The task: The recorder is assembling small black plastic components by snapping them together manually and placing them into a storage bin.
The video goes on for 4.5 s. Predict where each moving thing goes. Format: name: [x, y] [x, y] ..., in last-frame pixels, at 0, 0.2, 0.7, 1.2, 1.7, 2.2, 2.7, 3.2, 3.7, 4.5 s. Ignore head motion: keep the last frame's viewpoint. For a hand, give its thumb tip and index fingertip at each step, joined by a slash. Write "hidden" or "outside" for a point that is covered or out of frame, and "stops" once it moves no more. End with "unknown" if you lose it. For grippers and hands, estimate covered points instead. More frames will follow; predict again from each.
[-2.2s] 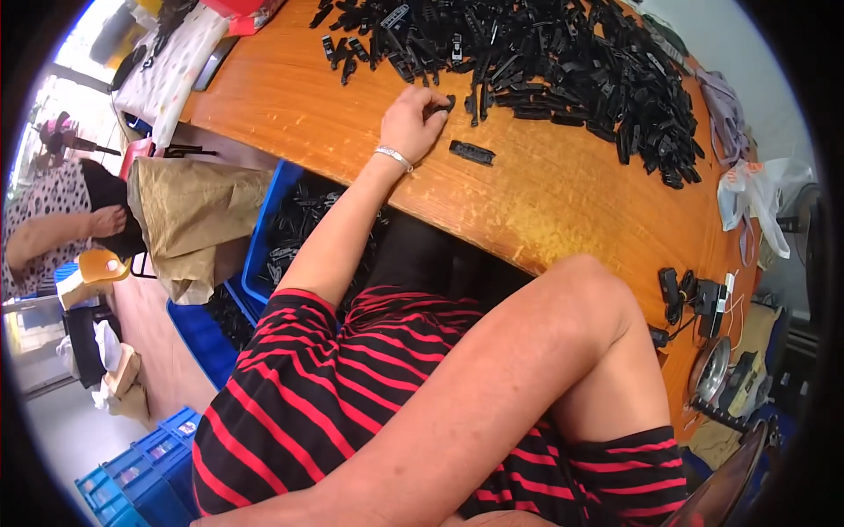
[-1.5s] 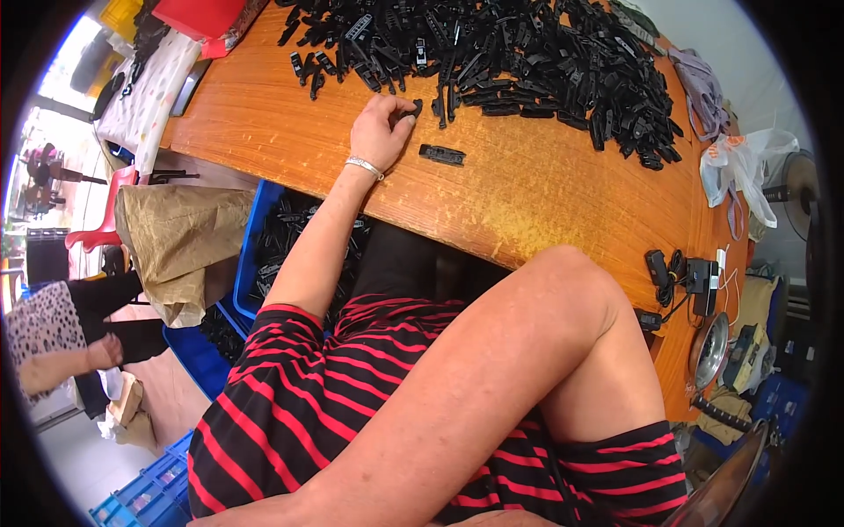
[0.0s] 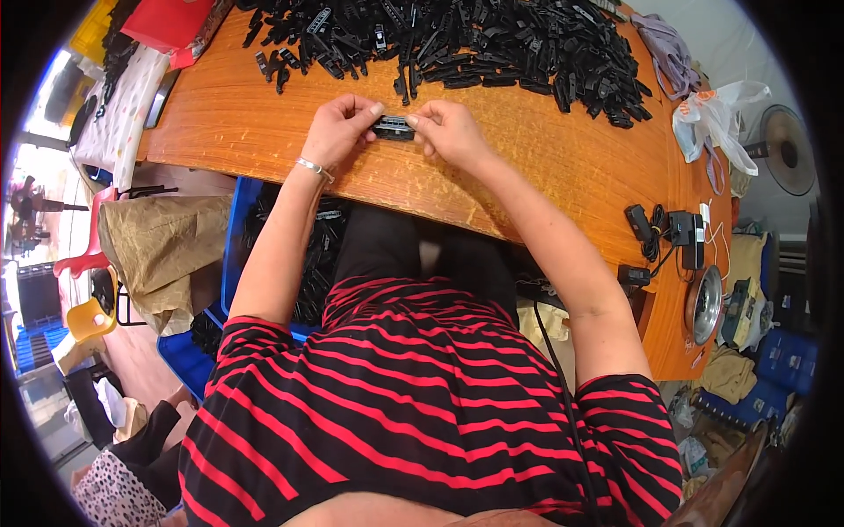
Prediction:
black slotted plastic strip: [393, 123] [390, 124] [392, 128] [371, 135] [375, 144] stops
black plastic clip base: [394, 134] [392, 134] [394, 139] [370, 140] hidden hidden hidden hidden hidden hidden
black slotted plastic strip: hidden hidden hidden [415, 83] [413, 80] [379, 82] [401, 83] [400, 98] [397, 109] [395, 116]
black plastic clip base: hidden hidden hidden hidden [454, 88] [400, 114] [398, 116] [396, 118] stops
left hand: [380, 106]/[379, 111] [381, 112]/[375, 114] [384, 120]/[375, 123] [350, 125]/[344, 129] [416, 95]/[398, 86] [385, 96]/[371, 83] [414, 104]/[400, 85] [385, 83]/[382, 77] [386, 96]/[379, 99] [386, 108]/[372, 110]
right hand: [407, 119]/[411, 124] [403, 119]/[411, 126] [401, 129]/[418, 131] [411, 135]/[427, 136] [466, 90]/[469, 80] [412, 116]/[417, 105] [417, 97]/[416, 95] [418, 99]/[423, 102] [411, 109]/[419, 117] [407, 118]/[423, 120]

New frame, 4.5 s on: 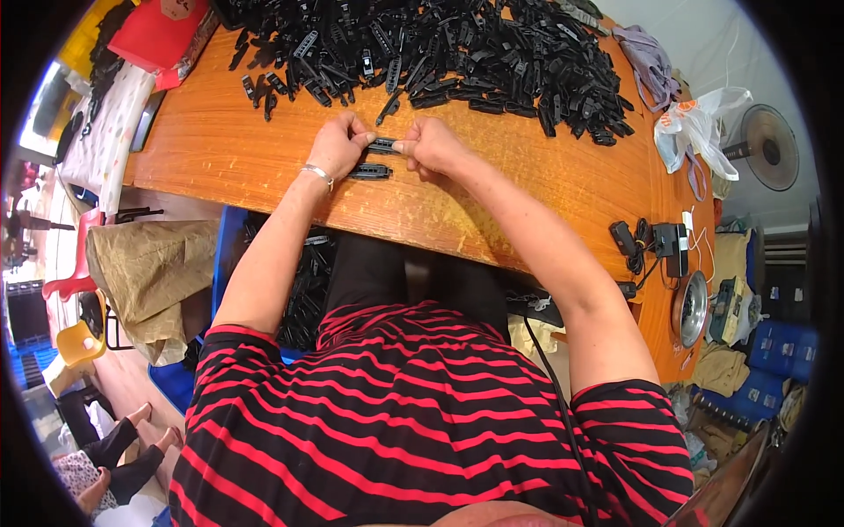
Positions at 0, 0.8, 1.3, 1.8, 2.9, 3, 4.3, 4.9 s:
black slotted plastic strip: [382, 144] [386, 169] stops
black slotted plastic strip: [389, 108] [395, 101] [382, 109] [392, 118] [394, 127] [393, 127] [398, 156] [395, 160]
black plastic clip base: hidden [421, 106] [393, 139] [393, 139] [393, 139] [393, 139] [395, 161] hidden
left hand: [372, 134]/[358, 136] [391, 112]/[378, 103] [377, 123]/[367, 102] [399, 96]/[388, 109] [389, 108]/[384, 103] [389, 111]/[384, 107] [390, 132]/[379, 135] [417, 77]/[406, 71]
right hand: [394, 144]/[410, 146] [434, 109]/[435, 100] [396, 108]/[411, 100] [390, 123]/[395, 118] [405, 132]/[408, 139] [406, 131]/[409, 138] [411, 154]/[425, 159] [438, 106]/[440, 96]

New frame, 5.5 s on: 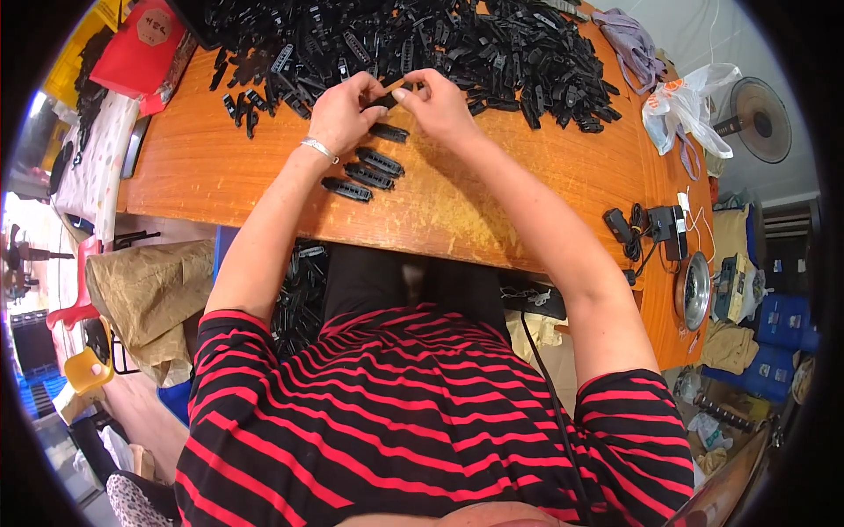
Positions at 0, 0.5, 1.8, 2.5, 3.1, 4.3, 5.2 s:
black slotted plastic strip: [386, 99] [384, 126] [366, 158] [375, 159] stops
black slotted plastic strip: hidden hidden hidden [317, 116] [304, 130] [363, 120] [375, 129]
black plastic clip base: hidden hidden hidden [394, 108] [374, 136] stops
left hand: [381, 107]/[374, 95] [379, 110]/[375, 111] [378, 132]/[368, 137] [320, 121]/[320, 110] [330, 130]/[321, 126] [351, 109]/[344, 105] [370, 124]/[353, 127]
right hand: [397, 94]/[407, 91] [404, 117]/[406, 121] [399, 151]/[413, 154] [407, 109]/[406, 98] [383, 127]/[389, 121] [381, 118]/[380, 116] [383, 124]/[402, 133]

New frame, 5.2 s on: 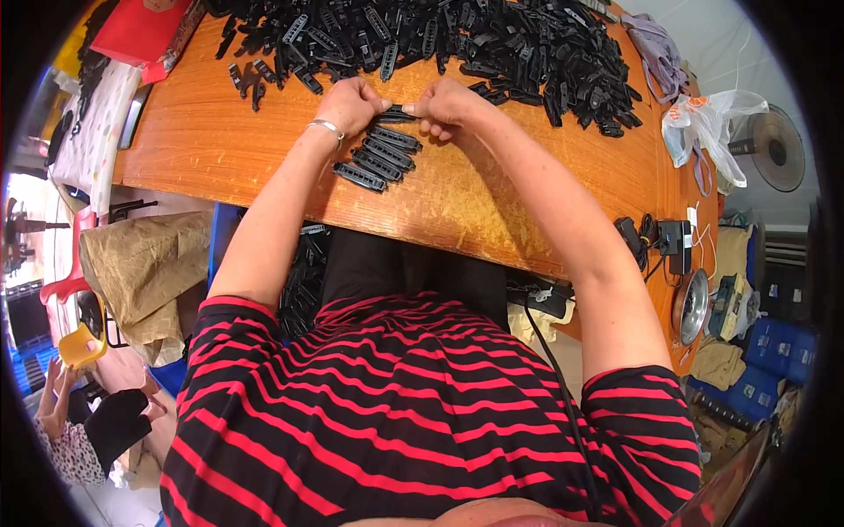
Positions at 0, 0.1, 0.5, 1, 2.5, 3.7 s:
black slotted plastic strip: [396, 111] [396, 112] [402, 130] [394, 140] stops
black slotted plastic strip: hidden hidden hidden [312, 85] [393, 103] [396, 124]
black plastic clip base: hidden hidden [490, 99] [477, 106] [392, 112] [390, 131]
left hand: [386, 102]/[368, 104] [384, 104]/[366, 104] [378, 111]/[370, 112] [311, 88]/[315, 74] [378, 94]/[372, 95] [374, 109]/[361, 111]
right hand: [401, 105]/[420, 115] [399, 106]/[420, 119] [408, 124]/[421, 131] [486, 112]/[491, 101] [402, 96]/[411, 102] [406, 117]/[415, 125]

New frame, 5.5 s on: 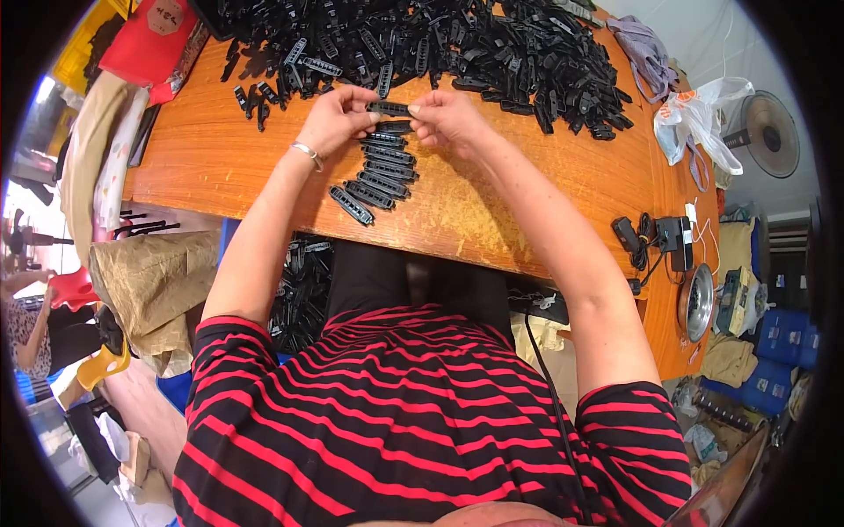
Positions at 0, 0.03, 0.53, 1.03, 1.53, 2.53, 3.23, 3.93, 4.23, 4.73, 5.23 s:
black slotted plastic strip: [389, 108] [392, 112] [389, 121] [393, 118] [388, 116] [393, 130] hidden hidden hidden hidden hidden
bunch of black plastic parts: [259, 100] [259, 100] [259, 100] [259, 100] [259, 100] hidden hidden [257, 99] [299, 86] [334, 111] [339, 150]
black plastic clip base: hidden hidden hidden hidden hidden hidden hidden hidden hidden [466, 86] [446, 134]
left hand: [376, 109]/[373, 94] [378, 111]/[376, 98] [348, 100]/[350, 99] [359, 116]/[363, 107] [372, 106]/[366, 109] [371, 122]/[360, 115] [280, 269]/[259, 242] [266, 96]/[241, 86] [311, 89]/[290, 75] [333, 125]/[321, 104] [330, 152]/[328, 131]
right hand: [409, 104]/[412, 108] [409, 107]/[412, 111] [410, 116]/[411, 119] [414, 114]/[414, 118] [405, 113]/[406, 116] [405, 131]/[418, 136] [283, 245]/[274, 218] [442, 183]/[440, 174] [437, 181]/[436, 173] [477, 96]/[474, 86] [448, 144]/[456, 134]

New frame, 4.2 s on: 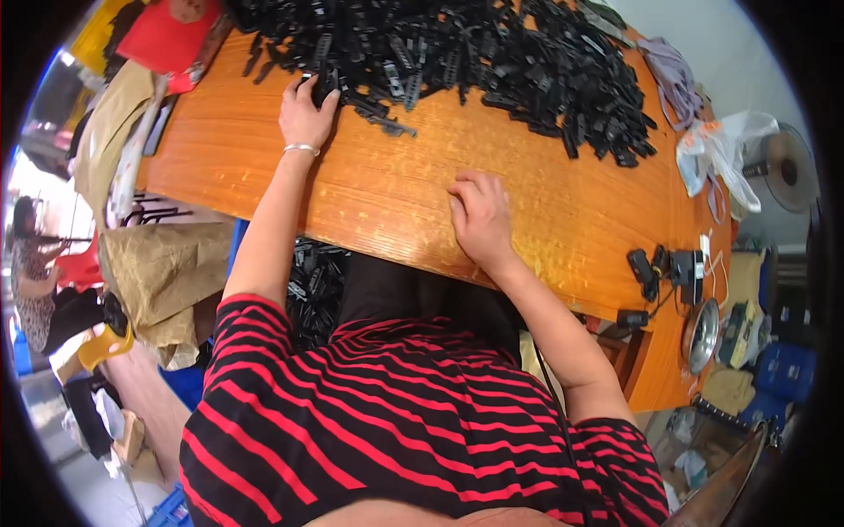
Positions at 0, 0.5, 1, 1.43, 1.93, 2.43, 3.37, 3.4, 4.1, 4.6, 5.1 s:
bunch of black plastic parts: [320, 90] [357, 121] [360, 164] [367, 161] stops
black plastic clip base: hidden [492, 102] [468, 150] [386, 206] [391, 203] [395, 195] [403, 198] [403, 198] [403, 197] [374, 215] hidden
black slotted plastic strip: hidden hidden hidden [371, 174] [370, 186] [386, 160] [400, 187] [401, 188] [402, 189] [374, 208] hidden
left hand: [333, 92]/[312, 77] [354, 133]/[343, 110] [350, 161]/[348, 139] [364, 182]/[359, 176] [359, 182]/[353, 178] [386, 168]/[375, 155] [381, 174]/[379, 165] [385, 176]/[383, 168] [388, 181]/[378, 185] [347, 207]/[338, 209] [341, 172]/[334, 155]
right hand: [457, 199]/[456, 191] [502, 112]/[500, 103] [470, 161]/[479, 152] [403, 210]/[402, 205] [404, 210]/[404, 199] [402, 216]/[401, 210] [413, 182]/[409, 184] [414, 180]/[412, 182] [407, 183]/[428, 188] [412, 194]/[436, 175] [532, 124]/[529, 109]

